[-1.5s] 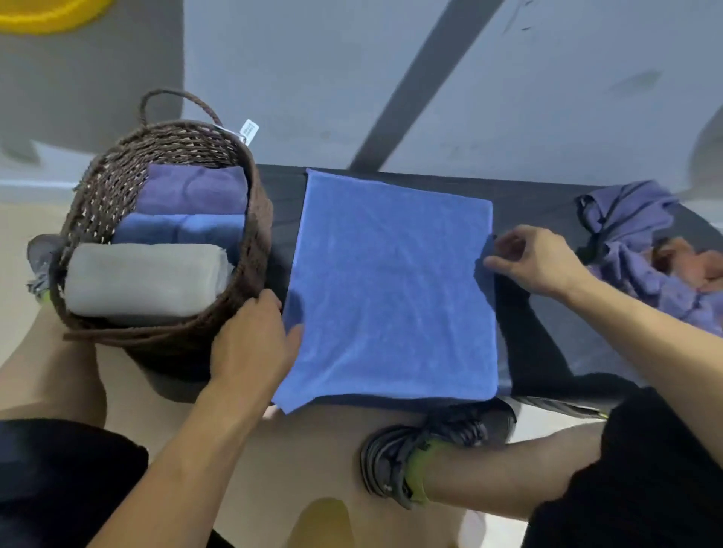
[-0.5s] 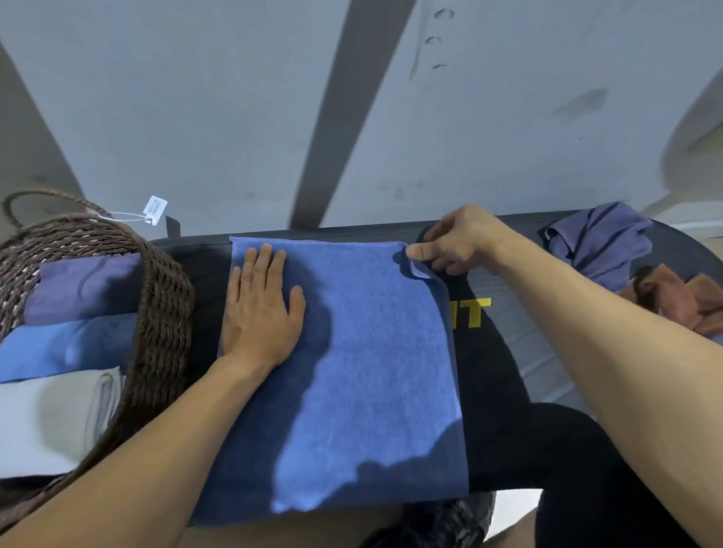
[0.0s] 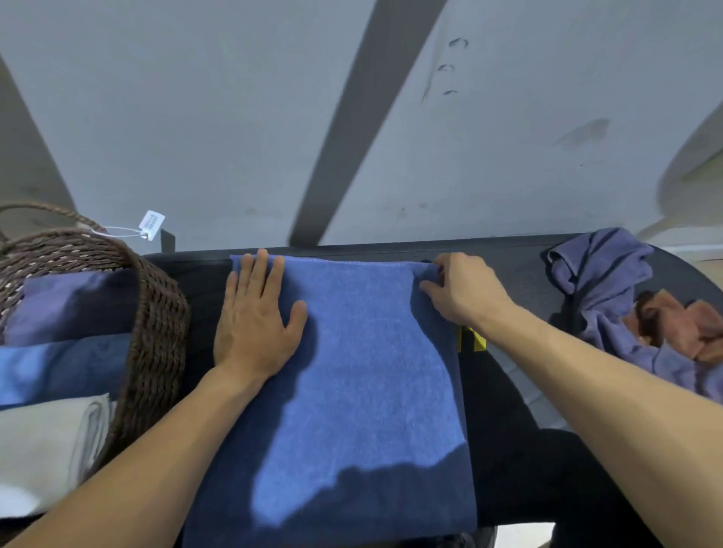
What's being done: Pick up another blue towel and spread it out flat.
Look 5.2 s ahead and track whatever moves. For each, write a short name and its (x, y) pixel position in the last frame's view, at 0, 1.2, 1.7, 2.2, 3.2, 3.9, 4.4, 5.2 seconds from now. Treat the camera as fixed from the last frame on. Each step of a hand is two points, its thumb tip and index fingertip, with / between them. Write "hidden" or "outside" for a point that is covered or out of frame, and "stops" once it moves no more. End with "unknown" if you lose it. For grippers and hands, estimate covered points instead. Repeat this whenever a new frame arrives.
blue towel: (345, 390) (352, 399) (344, 453) (331, 440) (347, 434) (346, 444) (336, 517) (341, 428)
left hand: (298, 302)/(274, 259) (328, 396)/(315, 340) (328, 517)/(324, 460) (372, 540)/(388, 494) outside outside outside outside
right hand: (422, 281)/(441, 288) (388, 405)/(400, 338) (461, 467)/(466, 414) outside outside outside outside/(472, 547) (406, 536)/(407, 514)

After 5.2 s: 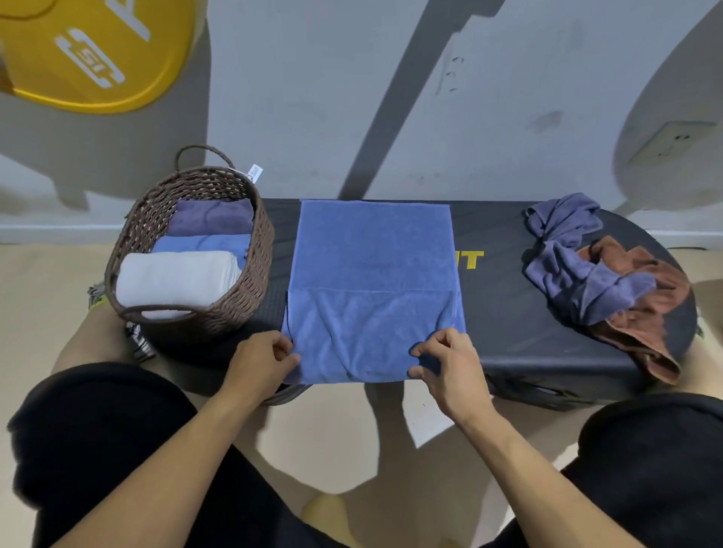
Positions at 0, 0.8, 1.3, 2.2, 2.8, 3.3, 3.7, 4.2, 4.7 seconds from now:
blue towel: (374, 294) (381, 304) (380, 279) (380, 263) (376, 279) (374, 282) (377, 273) (376, 274) (396, 297)
left hand: (296, 358)/(289, 358) (330, 348)/(334, 328) (335, 285)/(337, 297) (308, 182)/(311, 199) (306, 201)/(303, 206) (307, 198)/(296, 206) (324, 266)/(299, 254) (296, 329)/(289, 336) (307, 351)/(297, 367)
right hand: (412, 369)/(414, 354) (341, 367)/(337, 345) (353, 309)/(359, 309) (427, 257)/(425, 255) (436, 207)/(446, 219) (446, 213)/(454, 222) (454, 272)/(465, 287) (457, 330)/(462, 341) (494, 371)/(502, 381)

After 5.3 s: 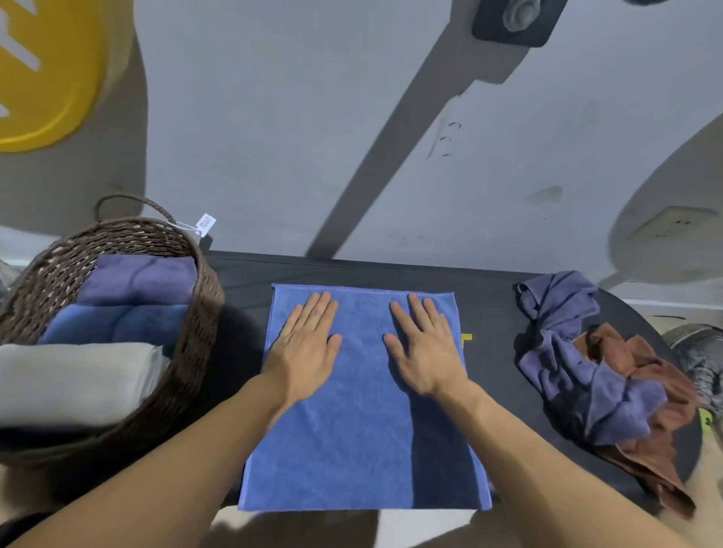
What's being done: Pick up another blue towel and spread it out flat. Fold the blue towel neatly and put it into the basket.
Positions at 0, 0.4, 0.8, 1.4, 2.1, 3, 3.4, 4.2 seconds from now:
blue towel: (364, 398) (362, 394) (361, 386) (359, 401) (365, 389) (353, 405) (361, 421) (354, 414)
left hand: (336, 332)/(330, 298) (327, 320)/(316, 289) (352, 434)/(347, 387) (364, 507)/(369, 482) (272, 470)/(269, 472) (254, 390)/(220, 433) (244, 431)/(235, 445) (249, 385)/(245, 398)
right hand: (388, 333)/(396, 303) (408, 338)/(423, 303) (428, 454)/(440, 405) (415, 514)/(413, 473) (432, 443)/(446, 470) (445, 390)/(451, 416) (475, 429)/(473, 435) (465, 380)/(464, 392)

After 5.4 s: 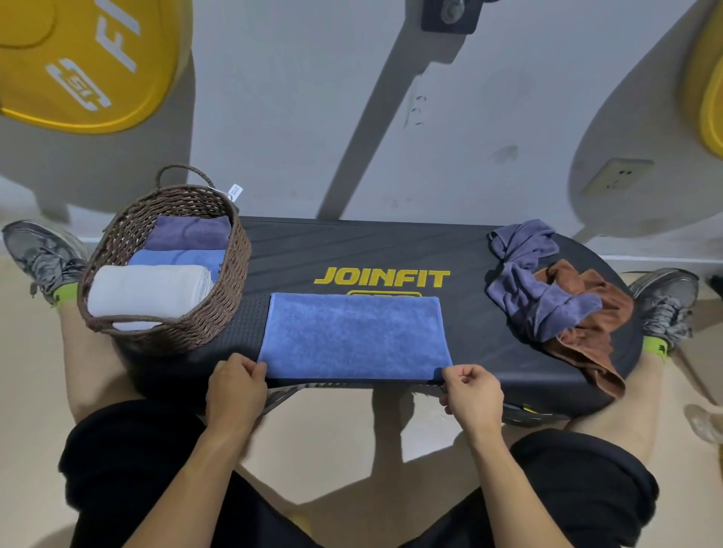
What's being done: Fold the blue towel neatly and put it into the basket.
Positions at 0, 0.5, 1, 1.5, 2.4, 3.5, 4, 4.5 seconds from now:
blue towel: (355, 337) (355, 338) (360, 337) (358, 336) (387, 342) (387, 341) (374, 339) (374, 342)
left hand: (259, 365)/(253, 373) (342, 328)/(330, 295) (347, 329)/(331, 295) (365, 337)/(357, 300) (377, 342)/(372, 307) (355, 313)/(375, 319) (349, 326)/(349, 319) (345, 370)/(314, 362)
right hand: (446, 370)/(447, 378) (361, 335)/(369, 309) (423, 329)/(448, 310) (418, 339)/(436, 347) (458, 307)/(461, 321) (354, 337)/(351, 316) (386, 361)/(394, 335) (386, 365)/(401, 338)

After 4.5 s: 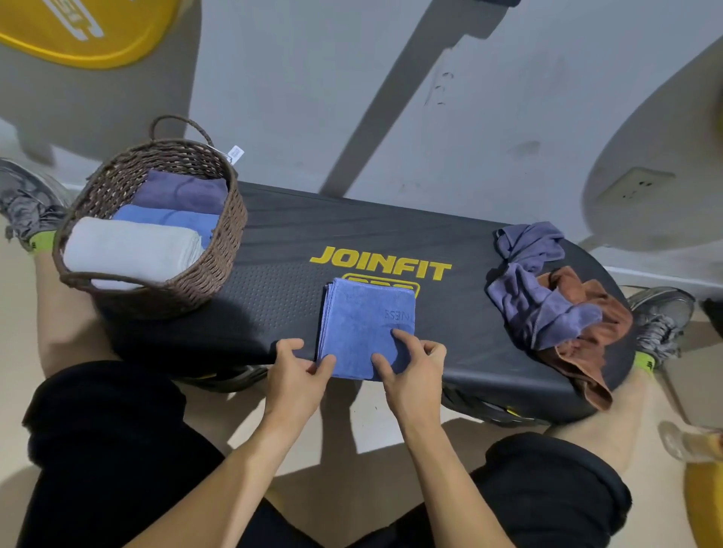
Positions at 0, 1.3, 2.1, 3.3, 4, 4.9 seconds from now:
blue towel: (366, 330) (344, 377) (375, 323) (379, 319) (374, 313) (396, 312)
left hand: (334, 356)/(301, 344) (329, 325)/(338, 303) (355, 382)/(361, 334) (354, 305)/(331, 315) (352, 291)/(318, 308) (390, 296)/(370, 276)
right hand: (376, 355)/(394, 329) (399, 372)/(389, 371) (372, 373)/(379, 336) (411, 317)/(416, 319) (406, 296)/(416, 316) (438, 273)/(446, 277)

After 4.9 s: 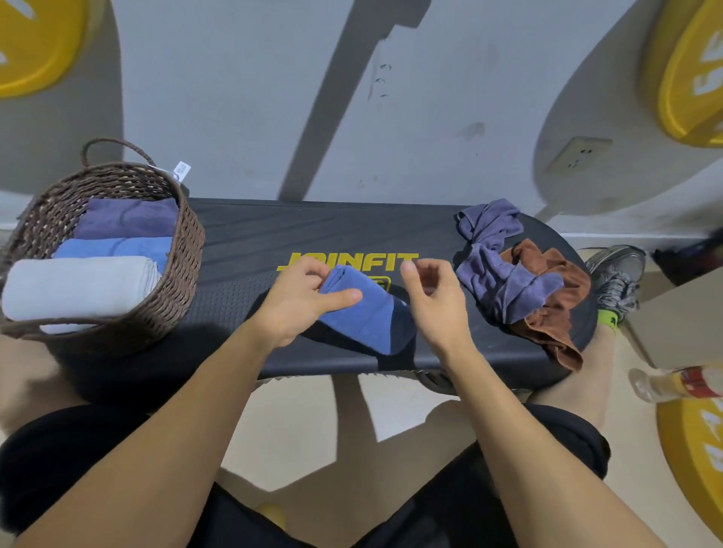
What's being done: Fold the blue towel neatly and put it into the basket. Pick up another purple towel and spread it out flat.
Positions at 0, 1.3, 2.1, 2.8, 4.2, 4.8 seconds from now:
blue towel: (365, 311) (111, 240) (114, 244) (104, 239) stops
purple towel: (497, 263) (497, 263) (497, 263) (497, 263) (427, 273) (323, 322)
brown towel: (551, 297) (551, 297) (551, 297) (551, 297) (501, 321) (507, 315)
left hand: (359, 295)/(337, 277) (73, 224)/(59, 221) (109, 250)/(99, 218) (293, 245)/(298, 251) (402, 269)/(406, 262) (248, 338)/(235, 341)
right hand: (402, 264)/(412, 267) (123, 219)/(149, 225) (106, 275)/(124, 238) (357, 253)/(356, 252) (544, 287)/(545, 284) (313, 356)/(322, 320)

